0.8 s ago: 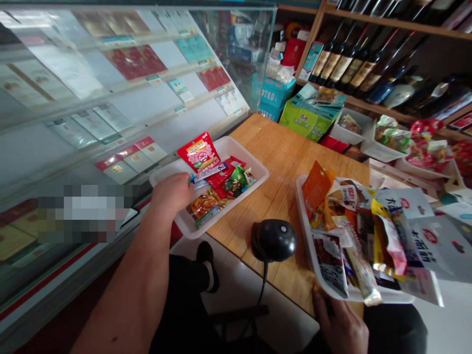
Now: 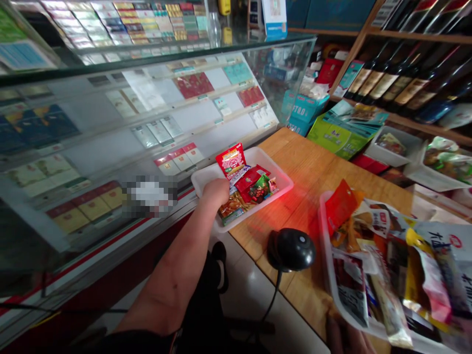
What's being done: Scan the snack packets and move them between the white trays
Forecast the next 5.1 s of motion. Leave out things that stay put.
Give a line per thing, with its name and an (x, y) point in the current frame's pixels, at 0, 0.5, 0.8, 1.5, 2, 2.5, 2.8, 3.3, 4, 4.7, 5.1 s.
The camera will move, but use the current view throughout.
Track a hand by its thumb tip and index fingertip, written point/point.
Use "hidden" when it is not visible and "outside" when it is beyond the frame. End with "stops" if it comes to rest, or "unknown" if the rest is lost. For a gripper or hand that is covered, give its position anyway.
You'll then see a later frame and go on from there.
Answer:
green candy stick packet: (233, 190) (242, 197) (243, 254) outside (361, 297) (341, 240) (336, 238) (330, 234) (334, 239) (341, 242) (341, 244)
left hand: (226, 195)/(227, 193) (237, 201)/(238, 196) (245, 253)/(240, 234) outside/(331, 336) (331, 272)/(319, 251) (318, 230)/(306, 222) (311, 228)/(307, 223) (313, 228)/(306, 222) (319, 232)/(310, 225) (330, 235)/(318, 225) (329, 236)/(317, 228)

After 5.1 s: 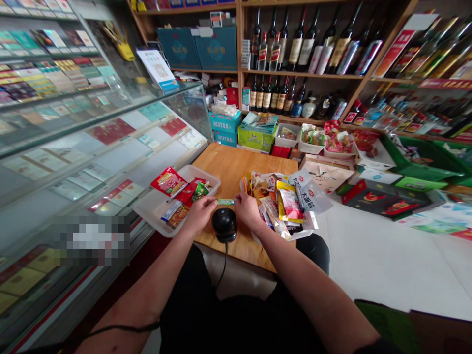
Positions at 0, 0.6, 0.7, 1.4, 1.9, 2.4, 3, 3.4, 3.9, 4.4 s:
green candy stick packet: (226, 202) (227, 204) (226, 204) (247, 201) (298, 226) (295, 233) hidden hidden hidden (291, 234)
left hand: (220, 201)/(220, 200) (219, 203)/(220, 203) (219, 203)/(219, 203) (242, 201)/(242, 197) (298, 234)/(299, 229) (282, 240)/(283, 235) (198, 211)/(200, 209) (179, 203)/(179, 201) (178, 201)/(178, 198) (188, 214)/(187, 208)
right hand: (238, 199)/(235, 201) (238, 200)/(234, 203) (238, 200)/(234, 203) (257, 206)/(254, 203) (306, 233)/(303, 227) (305, 235)/(300, 231) (263, 212)/(258, 211) (204, 209)/(202, 212) (206, 217)/(204, 220) (221, 210)/(224, 201)

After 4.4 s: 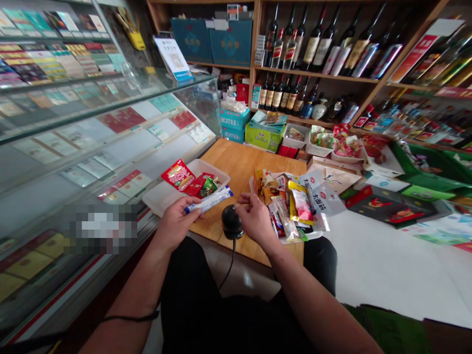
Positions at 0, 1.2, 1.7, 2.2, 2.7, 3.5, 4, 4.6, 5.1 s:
long white and blue stick packet: (209, 202) (224, 194) (223, 197) (223, 197) (245, 196) (283, 204) (274, 216) (271, 214) (271, 214)
left hand: (204, 208)/(202, 202) (217, 194)/(214, 193) (217, 196)/(213, 195) (214, 195)/(210, 193) (233, 192)/(231, 191) (281, 191)/(279, 189) (277, 201)/(275, 200) (238, 208)/(236, 206) (177, 239)/(173, 235)
right hand: (237, 206)/(239, 197) (245, 194)/(244, 197) (244, 197)/(242, 200) (245, 197)/(243, 200) (270, 200)/(269, 204) (306, 221)/(305, 225) (291, 230)/(291, 235) (308, 232)/(305, 238) (321, 246)/(329, 239)

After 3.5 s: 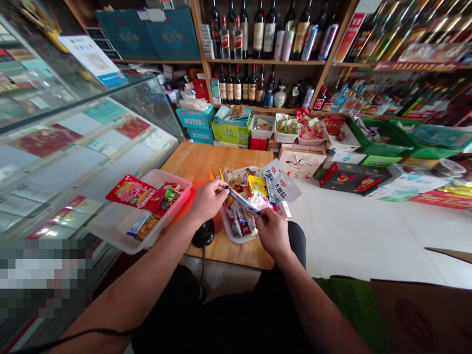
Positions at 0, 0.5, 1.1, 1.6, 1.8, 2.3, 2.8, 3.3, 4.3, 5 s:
long white and blue stick packet: (243, 202) (238, 215) (234, 213) stops
white tray with a few red packets: (142, 209) (142, 209) (142, 209) (142, 209) (142, 209) (142, 209) (142, 209) (142, 209) (147, 211) (157, 209)
white tray full of assorted snacks: (251, 204) (251, 204) (251, 204) (251, 204) (251, 204) (251, 204) (251, 204) (251, 204) (248, 180) (247, 179)
left hand: (229, 191)/(229, 188) (230, 201)/(230, 200) (183, 220)/(184, 216) (125, 267)/(123, 262) (146, 273)/(134, 264) (152, 261)/(149, 262) (155, 262)/(151, 265) (155, 262)/(149, 265) (133, 243)/(135, 244) unknown
right hand: (258, 216)/(258, 220) (249, 227)/(250, 232) (262, 226)/(262, 232) (284, 234)/(292, 225) (275, 236)/(288, 224) (280, 228)/(286, 228) (287, 235)/(292, 235) (261, 253)/(262, 252) (250, 203)/(247, 204) (251, 206)/(250, 210)

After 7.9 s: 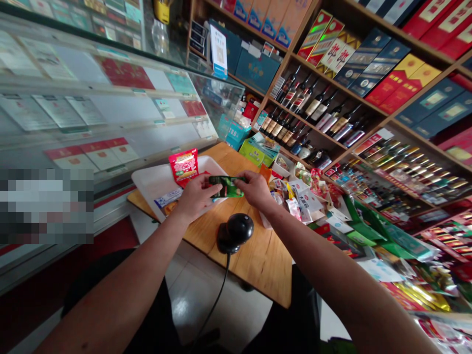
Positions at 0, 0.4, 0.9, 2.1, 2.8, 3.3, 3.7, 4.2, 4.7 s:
dark green snack packet: (226, 187) (231, 186) (240, 199) (266, 187) (281, 202) hidden hidden hidden hidden
small dark candy stick packet: (221, 190) (221, 190) (221, 190) (221, 190) (221, 190) (221, 190) (221, 190) (213, 195) (224, 184)
left hand: (223, 187)/(224, 183) (226, 190)/(222, 196) (231, 197)/(228, 203) (241, 194)/(241, 194) (240, 194)/(240, 195) (218, 182)/(216, 179) (216, 182)/(214, 185) (213, 182)/(210, 186) (221, 185)/(218, 187)
right hand: (234, 181)/(235, 182) (239, 193)/(242, 195) (248, 202)/(242, 203) (271, 191)/(271, 196) (284, 208)/(284, 211) (267, 190)/(263, 191) (227, 182)/(223, 179) (214, 183)/(218, 185) (233, 180)/(231, 179)

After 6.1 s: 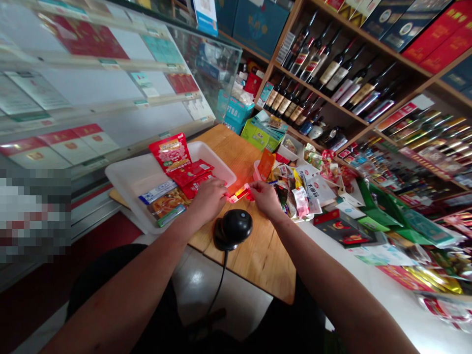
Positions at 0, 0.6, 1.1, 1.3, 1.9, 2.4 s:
small dark candy stick packet: (239, 194) (249, 204) (291, 203) (304, 200) (299, 200) (296, 205)
left hand: (226, 196)/(229, 198) (240, 198)/(243, 198) (300, 192)/(296, 196) (316, 189)/(311, 192) (311, 191)/(311, 184) (245, 230)/(240, 221)
right hand: (249, 188)/(248, 190) (265, 209)/(262, 211) (302, 217)/(298, 219) (314, 214)/(309, 215) (315, 214)/(311, 209) (300, 262)/(293, 264)

